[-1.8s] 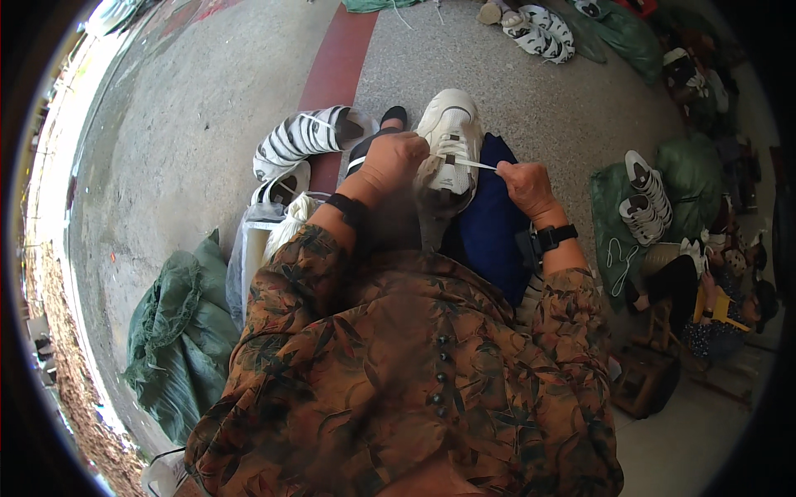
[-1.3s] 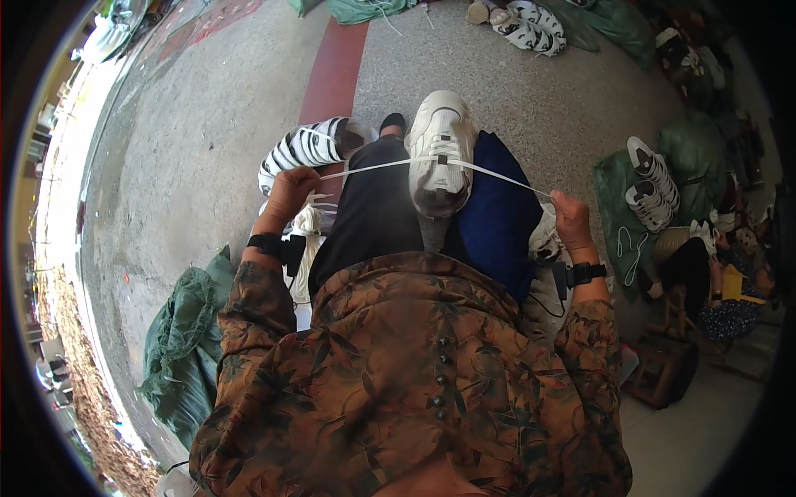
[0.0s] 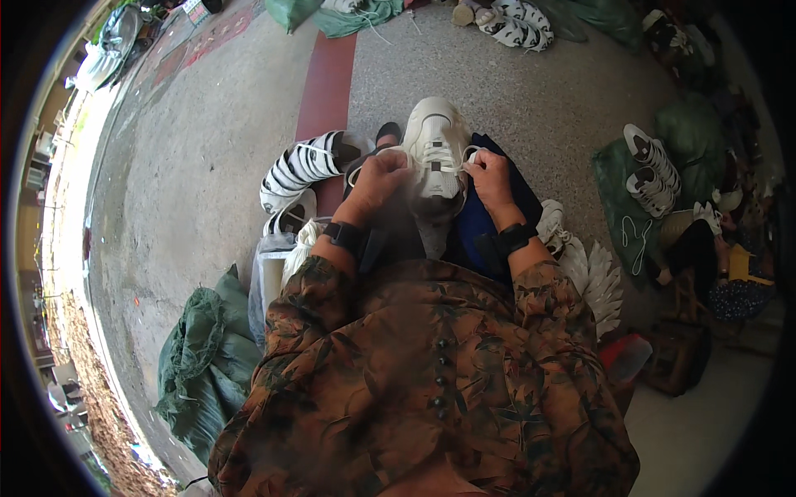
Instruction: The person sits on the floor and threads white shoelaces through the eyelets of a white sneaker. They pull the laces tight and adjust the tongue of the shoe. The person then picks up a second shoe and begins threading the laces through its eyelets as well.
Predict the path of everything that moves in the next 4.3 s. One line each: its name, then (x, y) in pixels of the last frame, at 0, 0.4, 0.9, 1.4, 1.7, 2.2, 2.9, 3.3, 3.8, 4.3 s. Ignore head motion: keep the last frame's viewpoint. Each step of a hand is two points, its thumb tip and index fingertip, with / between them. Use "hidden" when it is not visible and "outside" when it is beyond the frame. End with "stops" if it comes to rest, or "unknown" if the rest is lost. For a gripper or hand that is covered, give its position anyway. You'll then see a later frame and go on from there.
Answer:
white shoelace: (438, 155) (434, 154) (430, 155) (425, 153) (434, 161) (435, 154) (436, 151) (435, 152) (431, 151) (457, 163)
left hand: (410, 172)/(408, 176) (407, 172)/(403, 175) (441, 183)/(435, 185) (445, 180)/(441, 182) (422, 221)/(417, 224) (399, 161)/(398, 163) (420, 174)/(418, 177) (424, 185)/(420, 185) (413, 178)/(409, 175) (449, 180)/(436, 174)
right hand: (465, 165)/(474, 170) (454, 160)/(465, 166) (454, 175)/(459, 171) (458, 172)/(460, 175) (459, 172)/(463, 176) (431, 178)/(430, 183) (431, 181)/(429, 175) (432, 178)/(434, 177) (437, 175)/(438, 175) (495, 181)/(492, 187)

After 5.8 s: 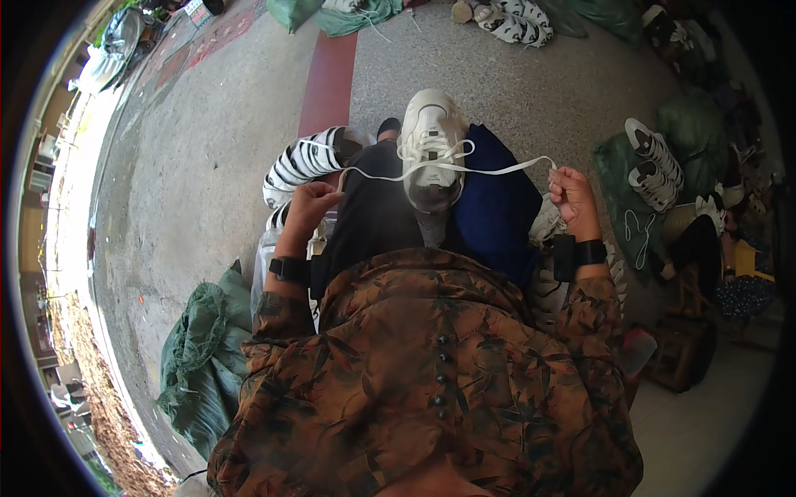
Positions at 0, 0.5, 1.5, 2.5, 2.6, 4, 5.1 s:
stack of laced white sneaker uppers: (433, 147) (433, 132) (432, 134) (430, 135) (429, 136) (429, 143) (449, 139)
white shoelace: (438, 162) (448, 149) (440, 147) (437, 150) (437, 151) (433, 157) (413, 123)
left hand: (340, 195)/(337, 201) (452, 180)/(446, 179) (447, 173)/(444, 176) (407, 164)/(407, 162) (409, 164)/(409, 161) (402, 168)/(388, 150) (399, 152)/(405, 154)
right hand: (554, 171)/(558, 175) (469, 162)/(473, 168) (454, 172)/(460, 174) (426, 182)/(425, 180) (426, 182)/(424, 180) (445, 207)/(445, 200) (469, 174)/(467, 161)

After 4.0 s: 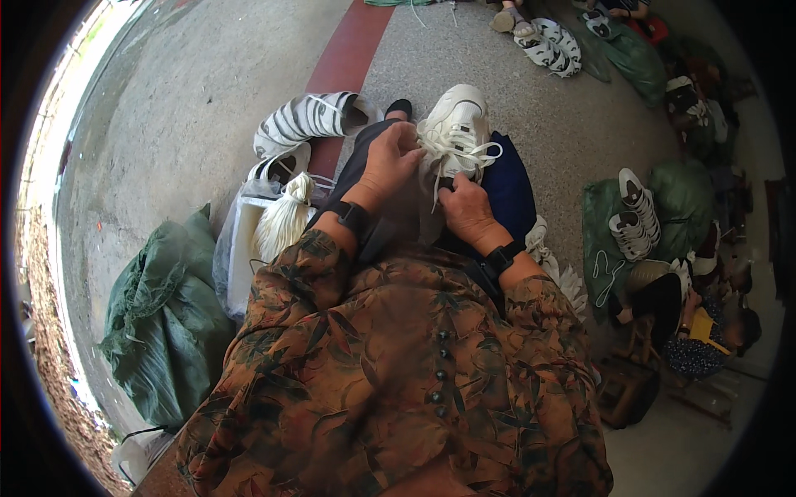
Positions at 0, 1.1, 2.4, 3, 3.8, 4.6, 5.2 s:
stack of laced white sneaker uppers: (455, 137) (475, 139) (525, 170) (585, 195) (540, 243) (545, 240) (552, 241)
white shoelace: (455, 152) (444, 113) (572, 175) hidden hidden hidden hidden
single white sneaker upper: hidden hidden (460, 123) (549, 129) hidden hidden hidden
left hand: (422, 153)/(412, 131) (418, 136)/(421, 140) (484, 118)/(495, 130) (502, 130)/(494, 144) (472, 154)/(469, 155) stops
right hand: (450, 202)/(452, 196) (487, 179)/(488, 165) (548, 231)/(546, 178) (599, 251)/(603, 221) (524, 266)/(526, 258) (537, 256)/(543, 253) (545, 260)/(551, 255)

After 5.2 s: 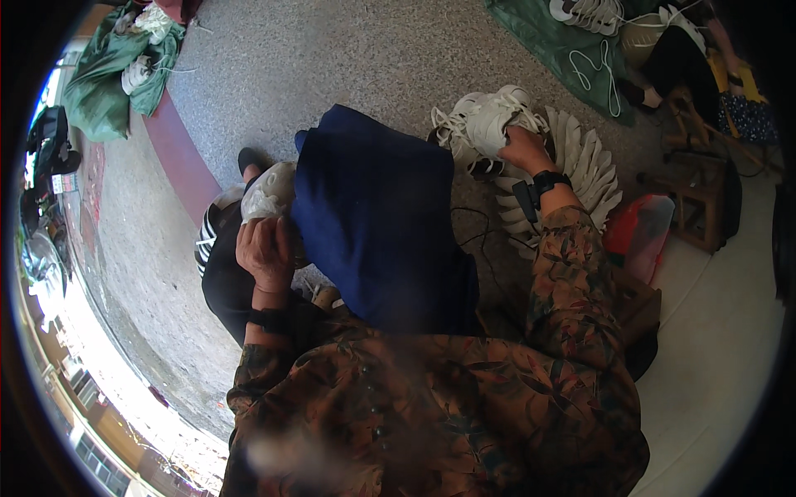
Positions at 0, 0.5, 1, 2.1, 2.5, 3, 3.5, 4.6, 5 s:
stack of laced white sneaker uppers: (494, 119) (493, 87) outside hidden (291, 288) (318, 276) (246, 299) (526, 111) (483, 128)
white shoelace: hidden hidden hidden hidden (439, 190) (411, 235) (263, 275) (558, 125) (506, 127)
single white sneaker upper: hidden (402, 117) (402, 117) (267, 186) (179, 188) (265, 128) (205, 172) hidden hidden
left hand: (278, 217)/(276, 223) (281, 217)/(278, 221) (284, 220)/(276, 219) (314, 257)/(294, 242) (213, 312)/(213, 269) (211, 311)/(240, 280) (178, 367)/(188, 321) (289, 239)/(276, 230) (275, 231)/(273, 229)
right hand: (502, 152)/(508, 133) (534, 105)/(526, 83) unknown

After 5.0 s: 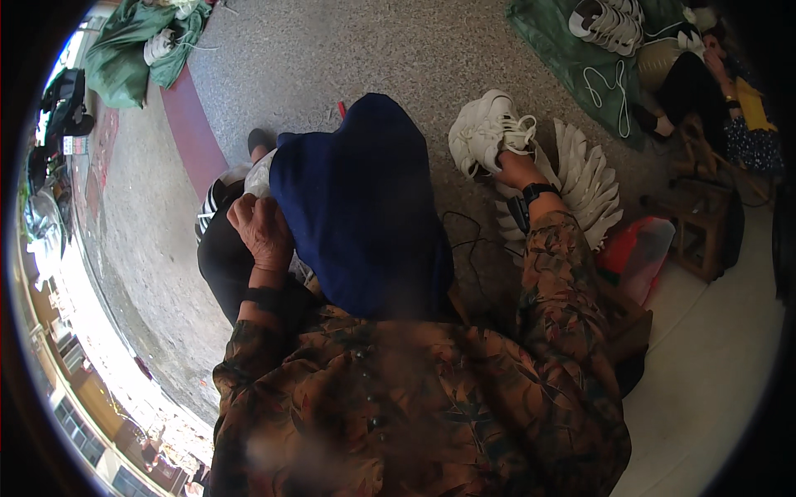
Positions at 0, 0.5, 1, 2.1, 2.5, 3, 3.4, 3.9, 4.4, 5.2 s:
stack of unlaced white sneaker uppers: (236, 279) (236, 279) (236, 279) (236, 279) (236, 279) (251, 267) (256, 267) (174, 257) (207, 246) (247, 131)
white shoelace: hidden hidden hidden hidden (277, 247) (277, 247) (270, 252) (186, 266) (199, 270) (222, 205)
left hand: (275, 204)/(274, 202) (279, 194)/(276, 191) (282, 201)/(280, 195) (212, 243)/(207, 239) (244, 277)/(230, 283) (255, 282)/(240, 289) (243, 291)/(237, 287) (170, 285)/(167, 276) (191, 292)/(184, 258) (197, 296)/(208, 298)
right hand: (499, 174)/(502, 162) (508, 182)/(506, 172) (501, 178)/(498, 169) (494, 150)/(500, 140) (370, 152)/(376, 117) (375, 145)/(379, 110) (364, 144)/(373, 111) (226, 273)/(205, 266) (244, 294)/(230, 267) (276, 186)/(191, 131)

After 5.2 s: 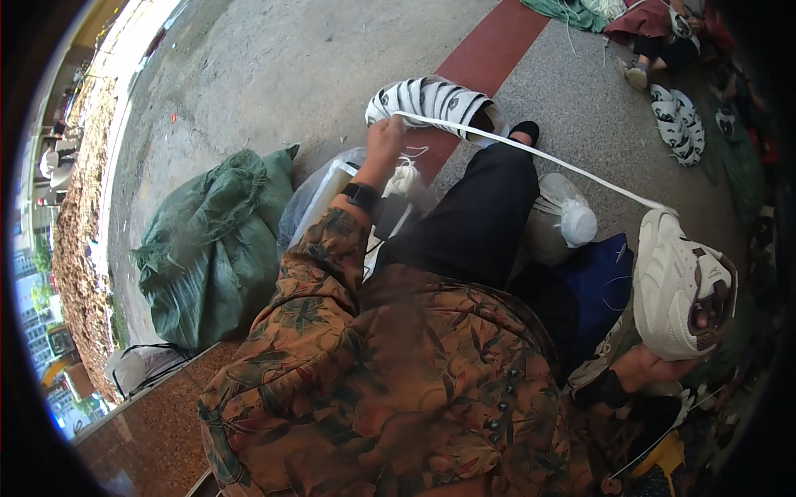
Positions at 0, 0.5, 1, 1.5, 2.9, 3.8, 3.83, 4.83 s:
stack of unlaced white sneaker uppers: (682, 288) (656, 286) (637, 276) (636, 254) (637, 254) (634, 271) (627, 266) (591, 255)
white shoelace: (529, 149) (325, 215) (310, 173) (310, 173) (310, 173) (310, 173) (310, 173) hidden
small stack of white sneaker uppers: (480, 118) (480, 118) (480, 118) (484, 113) (482, 153) (520, 192) (520, 193) (541, 219)
left hand: (398, 115)/(403, 134) (318, 226)/(313, 225) (473, 133)/(456, 116) (460, 107)/(460, 97) (463, 119)/(480, 109) (479, 170)/(473, 146) (490, 177)/(480, 149) (525, 258)/(533, 197)
right hand: (699, 360)/(711, 326) (672, 323)/(676, 299) (654, 320)/(654, 285) (651, 291)/(648, 262) (642, 288)/(655, 253) (588, 310)/(611, 276) (577, 301)/(600, 269) (552, 280)/(562, 253)

